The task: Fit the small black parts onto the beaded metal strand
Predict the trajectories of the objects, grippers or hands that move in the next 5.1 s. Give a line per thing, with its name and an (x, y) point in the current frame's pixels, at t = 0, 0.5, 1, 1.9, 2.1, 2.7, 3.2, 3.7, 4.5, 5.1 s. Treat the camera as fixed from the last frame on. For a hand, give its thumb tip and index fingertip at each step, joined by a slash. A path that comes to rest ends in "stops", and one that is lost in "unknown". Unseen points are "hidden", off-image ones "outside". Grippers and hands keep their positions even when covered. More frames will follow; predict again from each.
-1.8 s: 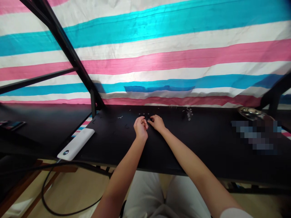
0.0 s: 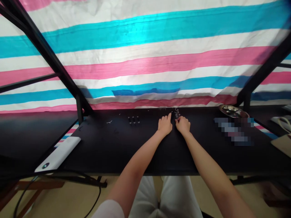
small black stick with silver ends: (177, 119) (175, 120) (173, 121) (171, 122) (171, 122) (170, 123) (156, 121) (142, 119) stops
left hand: (170, 123)/(171, 114) (165, 116)/(166, 115) (167, 116)/(167, 115) (172, 121)/(173, 120) (172, 120)/(172, 120) (168, 126)/(168, 125) (160, 137)/(162, 138) (162, 140)/(164, 140) (160, 140)/(162, 136) (165, 136)/(167, 131)
right hand: (176, 120)/(178, 120) (175, 122)/(176, 121) (174, 123)/(175, 122) (171, 123)/(171, 123) (170, 123)/(171, 123) (169, 124)/(169, 125) (154, 123)/(157, 125) (141, 122)/(145, 124) (147, 124)/(148, 122) (177, 122)/(179, 121)

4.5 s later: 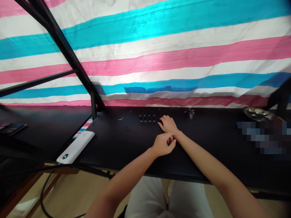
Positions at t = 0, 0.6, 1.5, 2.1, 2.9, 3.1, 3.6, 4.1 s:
small black stick with silver ends: hidden (191, 118) (191, 116) (184, 119) (174, 123) (174, 125) (177, 127) (173, 127)
left hand: (174, 141)/(176, 137) (179, 137)/(181, 132) (184, 118)/(186, 115) (174, 119)/(174, 118) (169, 122)/(166, 122) (170, 123)/(169, 123) (174, 128)/(174, 128) (161, 119)/(162, 122)
right hand: (159, 122)/(160, 121) (191, 123)/(194, 122) (190, 118)/(191, 118) (186, 122)/(186, 123) (180, 124)/(180, 126) (179, 124)/(179, 126) (177, 125)/(175, 125) (170, 128)/(169, 127)

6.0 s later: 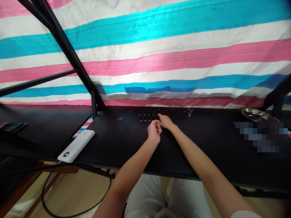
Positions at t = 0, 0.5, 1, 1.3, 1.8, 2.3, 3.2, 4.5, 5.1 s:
small black stick with silver ends: (190, 114) (190, 114) (190, 114) (190, 114) (190, 114) (187, 112) (169, 121) (167, 118) (166, 118)
left hand: (156, 120)/(158, 122) (157, 120)/(158, 122) (157, 120)/(158, 122) (157, 120)/(158, 122) (158, 120)/(160, 122) (159, 120)/(160, 122) (167, 121)/(165, 119) (154, 117)/(158, 120) (161, 120)/(164, 123)
right hand: (157, 121)/(158, 120) (158, 121)/(158, 120) (158, 122)/(159, 120) (172, 123)/(171, 122) (188, 118)/(191, 116) (185, 114)/(186, 116) (171, 124)/(171, 125) (165, 120)/(166, 121) (164, 122)/(165, 119)

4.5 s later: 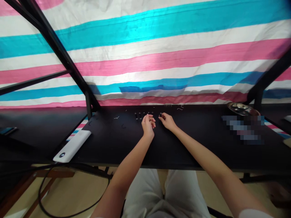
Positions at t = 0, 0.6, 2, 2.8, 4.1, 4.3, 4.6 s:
left hand: (148, 114)/(152, 117) (155, 116)/(158, 120) unknown
right hand: (159, 117)/(160, 118) (159, 119)/(160, 116) (176, 123)/(176, 118) (176, 124)/(174, 119) (158, 119)/(159, 120) (160, 119)/(159, 118) (161, 118)/(160, 116)

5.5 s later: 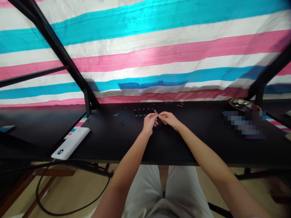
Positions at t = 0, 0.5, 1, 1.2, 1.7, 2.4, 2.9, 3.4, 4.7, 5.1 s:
small black stick with silver ends: (152, 111) (152, 111) (152, 111) (152, 111) (152, 111) (152, 111) (152, 111) (152, 111) (165, 113) (166, 114)
small black stick with silver ends: (156, 113) (162, 115) (166, 117) (176, 108) (179, 106) (180, 106) (181, 107) stops
left hand: (158, 114)/(157, 115) (162, 117)/(165, 117) (167, 122)/(166, 115) (167, 122)/(169, 122) (168, 123)/(168, 127) (168, 124)/(168, 126) (168, 126)/(168, 125) (166, 124)/(167, 123) (161, 114)/(160, 113) (163, 114)/(161, 113)
right hand: (158, 116)/(159, 117) (163, 121)/(164, 121) (168, 122)/(170, 122) (174, 110)/(176, 111) (177, 107)/(178, 107) (178, 108)/(179, 108) (179, 108)/(181, 109) (180, 110)/(183, 109) (170, 112)/(171, 112) (170, 112)/(170, 113)

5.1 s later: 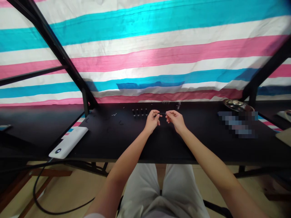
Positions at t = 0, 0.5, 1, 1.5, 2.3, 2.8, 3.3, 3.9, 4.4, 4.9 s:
small black stick with silver ends: (163, 114) (167, 110) (161, 114) (162, 121) (176, 109) (176, 108) (176, 109) (178, 108) stops
left hand: (160, 114)/(158, 113) (160, 114)/(158, 114) (162, 115)/(160, 116) (162, 117)/(161, 118) (162, 121)/(165, 121) (163, 122)/(165, 121) (163, 122)/(166, 121) (163, 122)/(166, 122) (163, 123)/(166, 122) (161, 121)/(163, 118)
right hand: (167, 112)/(167, 113) (171, 110)/(171, 112) (163, 117)/(162, 117) (160, 123)/(161, 123) (174, 109)/(174, 109) (175, 108)/(177, 109) (174, 108)/(176, 110) (178, 111)/(178, 110) stops

